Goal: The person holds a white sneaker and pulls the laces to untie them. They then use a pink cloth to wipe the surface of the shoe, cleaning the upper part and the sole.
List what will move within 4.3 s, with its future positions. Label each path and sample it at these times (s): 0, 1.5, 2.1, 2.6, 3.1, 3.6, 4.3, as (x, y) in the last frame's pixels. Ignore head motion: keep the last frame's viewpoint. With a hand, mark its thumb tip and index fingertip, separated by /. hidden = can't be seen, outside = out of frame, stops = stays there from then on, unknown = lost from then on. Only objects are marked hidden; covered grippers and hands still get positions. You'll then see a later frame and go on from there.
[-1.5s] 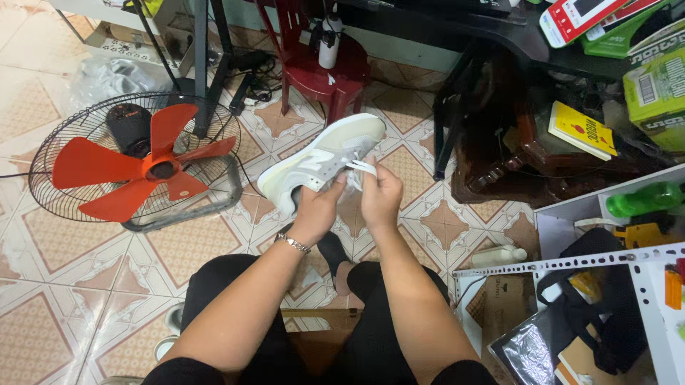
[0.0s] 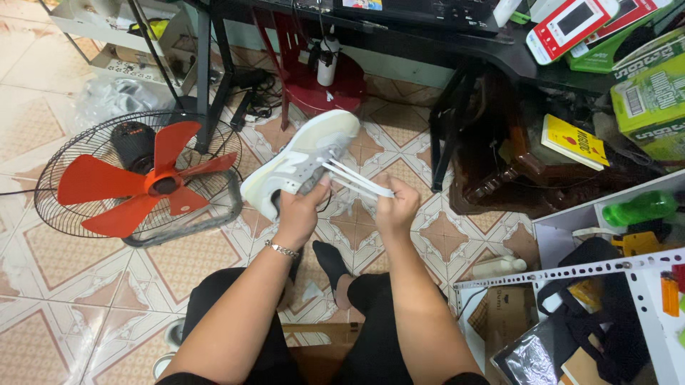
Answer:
white sneaker: (300, 160) (258, 151) (324, 169) (327, 178) (323, 178) (325, 177) (310, 173)
white shoelace: (355, 180) (342, 167) (347, 174) (349, 180) (351, 182) (351, 181) (339, 176)
left hand: (330, 178)/(316, 157) (276, 145)/(265, 135) (348, 171)/(334, 161) (349, 186)/(356, 180) (347, 187)/(344, 170) (346, 189)/(345, 172) (328, 177)/(324, 160)
right hand: (381, 173)/(377, 203) (393, 174)/(413, 189) (356, 179)/(363, 172) (353, 179)/(357, 181) (353, 186)/(357, 189) (357, 184)/(357, 198) (349, 187)/(337, 186)

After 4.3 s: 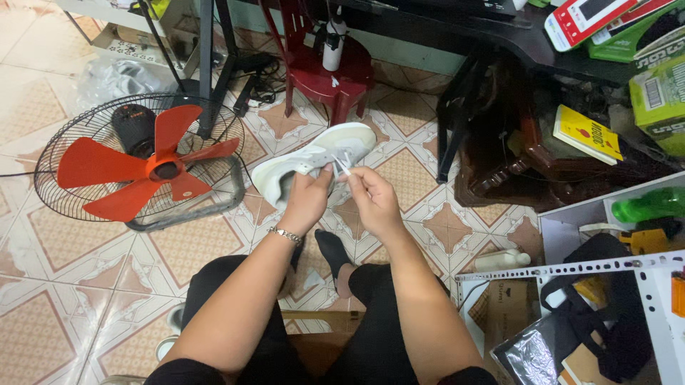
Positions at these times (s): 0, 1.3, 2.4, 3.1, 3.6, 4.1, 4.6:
white sneaker: (312, 160) (269, 149) (269, 146) (180, 141) (188, 131) (268, 190) (234, 318)
white shoelace: (341, 165) (363, 193) (334, 164) (384, 159) (477, 206) (343, 253) (361, 285)
left hand: (331, 165)/(327, 147) (293, 150)/(294, 151) (289, 141)/(285, 145) (207, 125)/(210, 133) (221, 135)/(222, 140) (254, 208)/(264, 182) (232, 347)/(238, 293)
right hand: (352, 176)/(340, 174) (443, 153)/(488, 153) (362, 187)/(370, 210) (563, 195)/(535, 213) (458, 185)/(466, 206) (369, 251)/(384, 256) (351, 288)/(365, 290)

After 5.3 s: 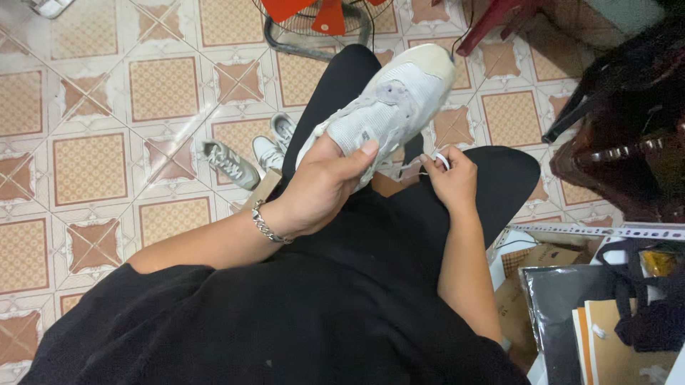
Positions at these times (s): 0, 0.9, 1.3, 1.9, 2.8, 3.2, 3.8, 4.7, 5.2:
white sneaker: (380, 112) (347, 148) (337, 155) (332, 149) (358, 194) (338, 189) (373, 192) (391, 195) (450, 87)
white shoelace: (428, 164) (375, 149) (368, 161) (372, 177) (422, 240) (425, 230) (434, 241) (427, 229) (430, 223)
left hand: (382, 138)/(386, 106) (343, 178)/(346, 142) (314, 176)/(325, 176) (306, 163)/(315, 170) (331, 177)/(363, 177) (312, 180)/(339, 167) (354, 180)/(346, 169) (414, 220)/(408, 215) (448, 95)/(446, 87)
right hand: (424, 159)/(437, 166) (344, 192)/(372, 142) (352, 207)/(363, 149) (351, 196)/(364, 160) (485, 286)/(481, 287) (483, 268)/(494, 264) (459, 294)/(461, 292) (441, 248)/(449, 238) (499, 222)/(490, 235)

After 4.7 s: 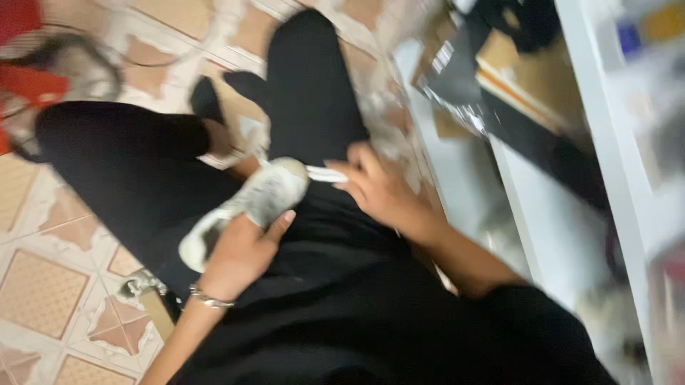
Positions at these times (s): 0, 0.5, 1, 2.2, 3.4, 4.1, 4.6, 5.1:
white sneaker: (248, 210) (174, 63) outside hidden hidden hidden hidden hidden
white shoelace: (324, 174) (327, 159) (292, 87) hidden hidden hidden outside outside
left hand: (286, 208)/(285, 200) (179, 76)/(176, 63) outside unknown
right hand: (340, 188)/(336, 174) (361, 110)/(368, 125) (282, 13)/outside unknown

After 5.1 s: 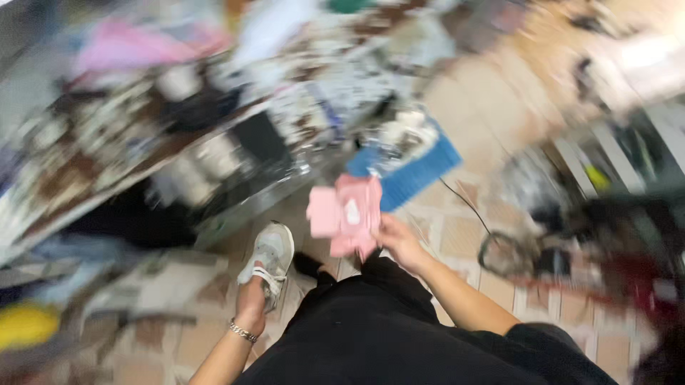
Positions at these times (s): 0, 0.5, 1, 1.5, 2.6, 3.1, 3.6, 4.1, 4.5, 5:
white sneaker: (268, 262) (468, 242) (608, 358) outside outside outside outside outside (640, 372) (577, 350)
white shoelace: (269, 279) (497, 277) (603, 320) outside hidden hidden hidden hidden (639, 377) (576, 355)
pink wet wipes pack: (351, 214) (422, 291) (528, 354) (620, 360) outside outside outside outside outside (561, 355)
white wet wipe: hidden hidden hidden hidden outside outside outside outside outside (613, 381)
left hand: (259, 264)/(266, 261) (438, 253)/(435, 264) (580, 345)/(575, 355) outside outside outside outside outside (648, 384)/(632, 370) (574, 351)/(575, 354)
right hand: (370, 233)/(365, 224) (508, 354)/(521, 343) outside outside outside outside outside outside outside (621, 382)/(613, 378)

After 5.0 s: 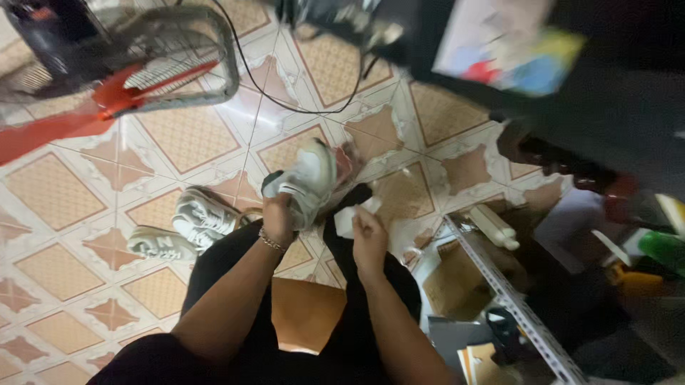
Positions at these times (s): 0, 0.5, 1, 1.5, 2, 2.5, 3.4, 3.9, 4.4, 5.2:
white sneaker: (302, 186) (329, 214) outside outside outside outside (243, 356) (252, 351) (253, 349) (247, 368)
white shoelace: (298, 197) (318, 224) outside outside outside outside (235, 356) (261, 355) (250, 351) (246, 369)
white wet wipe: (348, 219) (360, 248) (337, 316) (316, 379) (297, 375) hidden hidden outside (313, 361) outside
left hand: (292, 193)/(298, 195) (320, 228)/(319, 198) outside outside outside/(244, 381) outside (230, 357)/(248, 346) (270, 358)/(272, 351) (254, 351)/(256, 344) (246, 368)/(251, 366)
right hand: (357, 217)/(358, 208) (369, 254)/(388, 236) outside/(341, 379) outside/(340, 381) (302, 378)/(304, 373) (285, 368)/(279, 366) (277, 373)/(274, 367) outside (307, 356)/(317, 360) outside

